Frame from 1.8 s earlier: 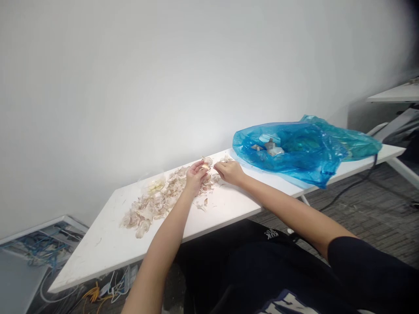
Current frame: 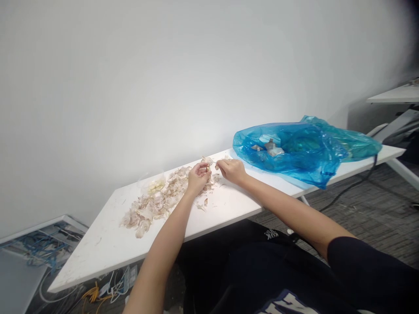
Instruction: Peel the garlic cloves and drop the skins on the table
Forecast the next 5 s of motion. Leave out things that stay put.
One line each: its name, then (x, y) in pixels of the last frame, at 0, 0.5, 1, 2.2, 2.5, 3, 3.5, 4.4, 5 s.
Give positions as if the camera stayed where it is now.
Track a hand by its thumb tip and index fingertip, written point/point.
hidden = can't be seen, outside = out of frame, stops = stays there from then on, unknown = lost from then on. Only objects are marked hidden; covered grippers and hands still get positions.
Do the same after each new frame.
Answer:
left hand: (212, 172)/(208, 165) (210, 176)/(209, 168) (210, 172)/(208, 165) (211, 170)/(208, 169) (211, 171)/(208, 169) (211, 171)/(209, 168) (210, 170)/(209, 168) (206, 164)/(207, 170) (210, 168)/(208, 169)

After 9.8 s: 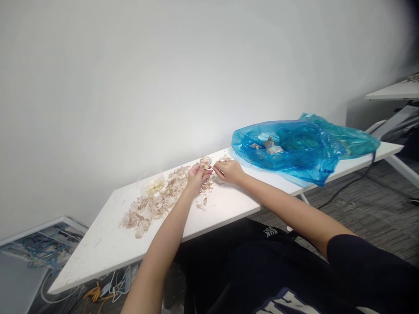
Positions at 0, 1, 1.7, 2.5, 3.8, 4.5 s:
right hand: (214, 168)/(216, 169) (216, 166)/(217, 168) (218, 162)/(219, 165) (219, 161)/(220, 164) (213, 168)/(214, 169) (213, 168)/(215, 169)

